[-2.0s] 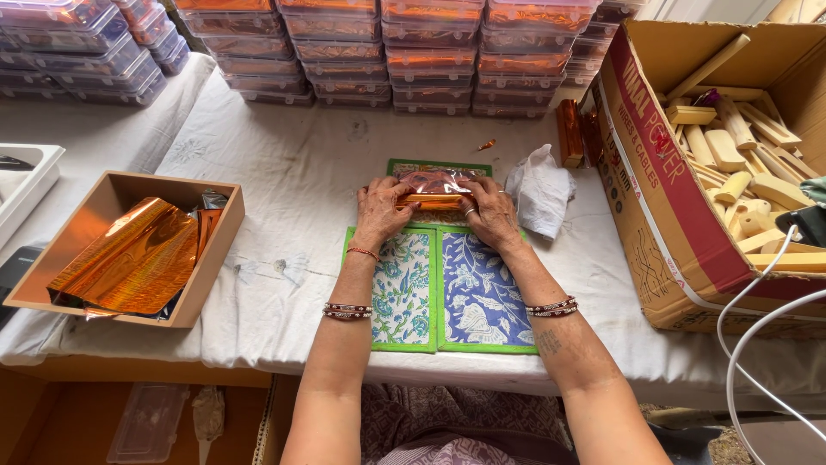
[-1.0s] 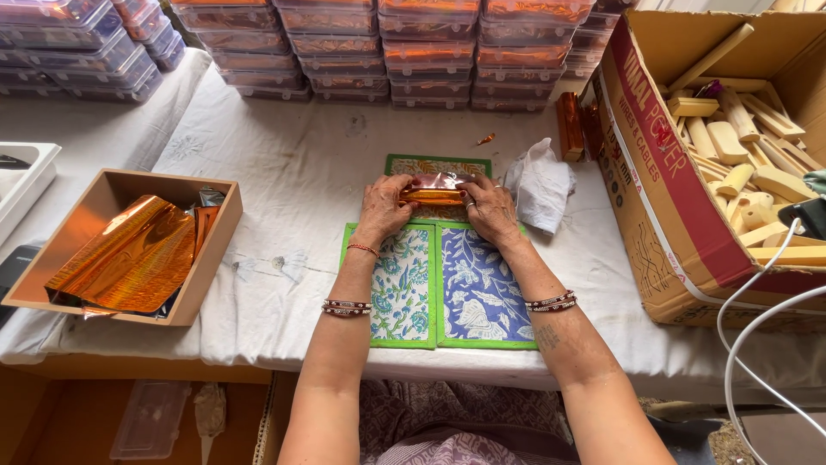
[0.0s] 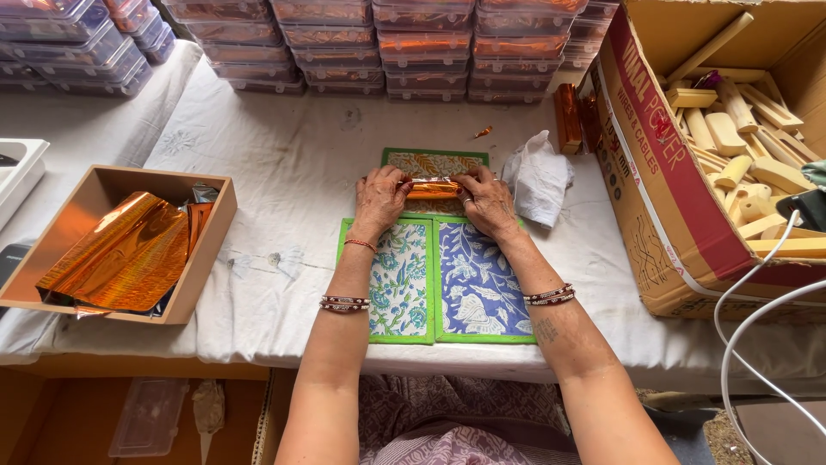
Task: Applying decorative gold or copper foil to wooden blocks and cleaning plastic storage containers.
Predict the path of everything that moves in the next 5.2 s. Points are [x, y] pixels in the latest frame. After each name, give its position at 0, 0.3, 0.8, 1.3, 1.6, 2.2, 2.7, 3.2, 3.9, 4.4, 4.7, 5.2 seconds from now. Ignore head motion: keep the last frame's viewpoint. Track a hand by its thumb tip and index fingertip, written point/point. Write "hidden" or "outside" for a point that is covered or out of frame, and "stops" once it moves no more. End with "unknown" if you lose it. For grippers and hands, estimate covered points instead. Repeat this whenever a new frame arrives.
copper foil-wrapped block: [434, 189] [435, 189] [435, 191] [434, 188] [435, 188] [435, 187] [435, 186] [434, 186] [434, 187] [457, 145] [555, 104] [560, 105]
left hand: [409, 185]/[407, 181] [416, 194]/[414, 182] [411, 196]/[411, 182] [414, 187]/[414, 176] [414, 201]/[415, 182] [412, 193]/[414, 179] [406, 199]/[415, 176] [403, 197]/[415, 175] [405, 193]/[413, 174] [408, 189]/[406, 164] [418, 198]/[418, 176] [418, 201]/[418, 181]
right hand: [456, 192]/[453, 178] [460, 189]/[459, 174] [457, 195]/[456, 180] [458, 189]/[457, 171] [464, 199]/[457, 176] [458, 197]/[455, 173] [461, 187]/[456, 173] [473, 199]/[456, 174] [470, 201]/[456, 175] [484, 169]/[489, 148] [558, 137]/[573, 127] [557, 119]/[570, 119]

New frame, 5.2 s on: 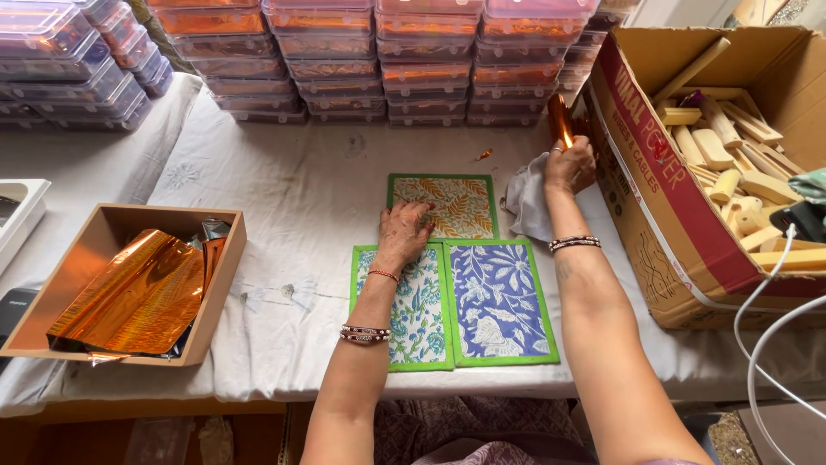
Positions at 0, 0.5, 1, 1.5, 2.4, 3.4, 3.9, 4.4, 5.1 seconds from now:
copper foil-wrapped block: [561, 127] [548, 134] [542, 149] stops
left hand: [431, 225]/[431, 206] [431, 226]/[430, 207] [430, 225]/[429, 209] [447, 244]/[432, 224] outside outside unknown
right hand: [560, 140]/[573, 140] [541, 158]/[559, 153] [475, 232]/[485, 211] [476, 236]/[481, 217] [480, 240]/[485, 224] [474, 244]/[481, 231] [472, 249]/[479, 236] [477, 241]/[483, 229] [474, 235]/[481, 224]

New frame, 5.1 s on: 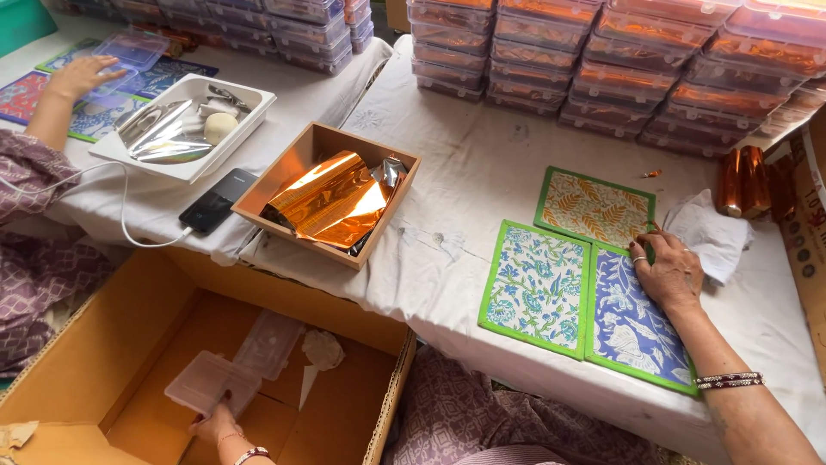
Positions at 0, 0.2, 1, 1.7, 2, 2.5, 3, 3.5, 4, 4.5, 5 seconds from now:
clear plastic container: [213, 385] [208, 379] [250, 357] [594, 201] [588, 202] [603, 220] [616, 230] [615, 223] [618, 224] [609, 219] [617, 220]
white cloth: [707, 234] [707, 234] [707, 234] [707, 234] [707, 234] [701, 221] [588, 218] [718, 209] [584, 207] [660, 199] [598, 204]
left hand: [231, 390]/[203, 414] [226, 385]/[193, 405] [250, 360]/[223, 334] [576, 196]/[567, 194] [576, 200]/[559, 189] [583, 203]/[575, 192] [579, 213]/[578, 199] [595, 220]/[589, 192] [579, 224]/[581, 203] [606, 225]/[580, 186] [587, 221]/[585, 194]
right hand: [634, 244]/[642, 236] [632, 244]/[640, 237] [631, 246]/[638, 239] [636, 244]/[642, 239] [626, 244]/[635, 238] [684, 246]/[701, 237] [586, 250]/[606, 227] [718, 228]/[746, 207] [586, 222]/[598, 192] [667, 208]/[672, 197] [603, 219]/[618, 194]

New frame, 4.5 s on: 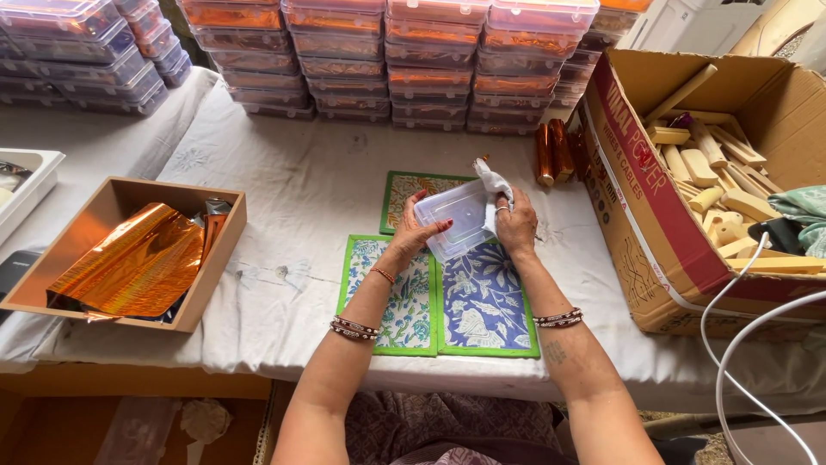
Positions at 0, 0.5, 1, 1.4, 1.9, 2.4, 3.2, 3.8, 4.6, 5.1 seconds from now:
clear plastic container: [456, 218] [464, 217] [459, 219] [426, 196] [469, 230] [463, 195] [441, 179] [455, 205] [466, 211] [473, 181]
white cloth: [494, 190] [440, 207] [504, 178] [487, 190] [505, 179] [506, 184] [499, 193] [509, 180] [521, 181] [514, 191]
left hand: [450, 225]/[426, 192] [437, 224]/[432, 199] [439, 218]/[434, 197] [390, 190]/[389, 192] [437, 208]/[435, 209] [448, 217]/[428, 198] [424, 200]/[417, 188] [444, 218]/[419, 179] [455, 229]/[438, 193] [458, 221]/[437, 188]
right hand: [501, 197]/[503, 186] [447, 220]/[454, 195] [512, 190]/[499, 185] [494, 197]/[483, 184] [515, 193]/[490, 188] [503, 199]/[495, 178] [493, 204]/[489, 185] [504, 190]/[514, 181] [525, 183]/[514, 176] [501, 195]/[489, 185]

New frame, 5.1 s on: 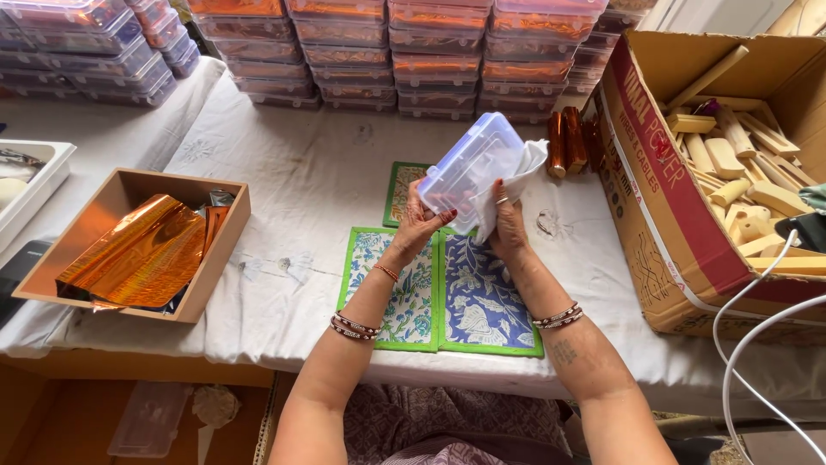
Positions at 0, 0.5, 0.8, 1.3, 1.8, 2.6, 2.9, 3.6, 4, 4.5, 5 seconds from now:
clear plastic container: [471, 171] [463, 200] [460, 198] [460, 203] [448, 202] [472, 212] [456, 206] [469, 210] [447, 192] [454, 198] [479, 206]
white cloth: [514, 181] [493, 179] [490, 185] [491, 183] [481, 193] [536, 158] [467, 196] [512, 181] [502, 187] [506, 180] [525, 176]
left hand: [454, 212]/[435, 178] [428, 186]/[429, 177] [426, 188]/[423, 178] [425, 190]/[422, 190] [436, 196]/[434, 176] [446, 207]/[441, 188] [450, 202]/[438, 191] [454, 217]/[437, 193] [409, 183]/[398, 162] [417, 185]/[412, 173] [459, 227]/[447, 192]
right hand: [499, 186]/[489, 174] [482, 193]/[488, 185] [476, 197]/[494, 177] [475, 198]/[494, 176] [469, 205]/[485, 178] [524, 176]/[527, 173] [462, 207]/[479, 183] [517, 179]/[511, 176] [510, 185]/[493, 172] [518, 181]/[492, 174] [534, 178]/[508, 168]

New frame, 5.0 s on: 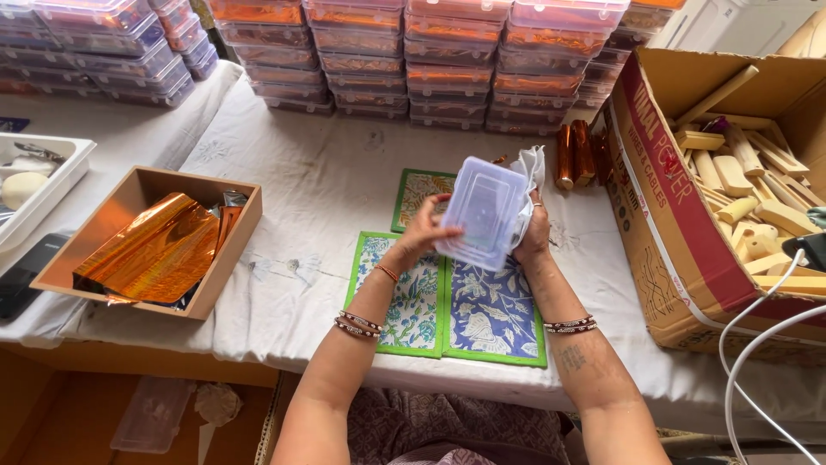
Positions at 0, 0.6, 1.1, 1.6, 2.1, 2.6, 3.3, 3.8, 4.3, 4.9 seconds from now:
clear plastic container: [481, 212] [416, 184] [458, 198] [460, 211] [467, 214] [470, 213] [463, 192] [463, 176] [453, 209] [450, 181]
white cloth: [528, 183] [471, 213] [516, 188] [493, 185] [452, 196] [452, 205] [527, 181] [495, 204] [497, 191] [509, 192]
left hand: [461, 232]/[450, 198] [409, 187]/[394, 174] [408, 189]/[387, 170] [445, 215]/[427, 182] [452, 226]/[434, 192] [458, 232]/[433, 188] [448, 215]/[423, 178] [444, 206]/[421, 184] [424, 194]/[411, 171] [413, 190]/[393, 178]
right hand: [536, 186]/[511, 175] [477, 211]/[457, 210] [510, 197]/[499, 188] [494, 197]/[510, 179] [451, 219]/[458, 187] [460, 215]/[468, 187] [522, 189]/[521, 182] [479, 204]/[474, 195] [489, 205]/[480, 205] [504, 192]/[489, 196]

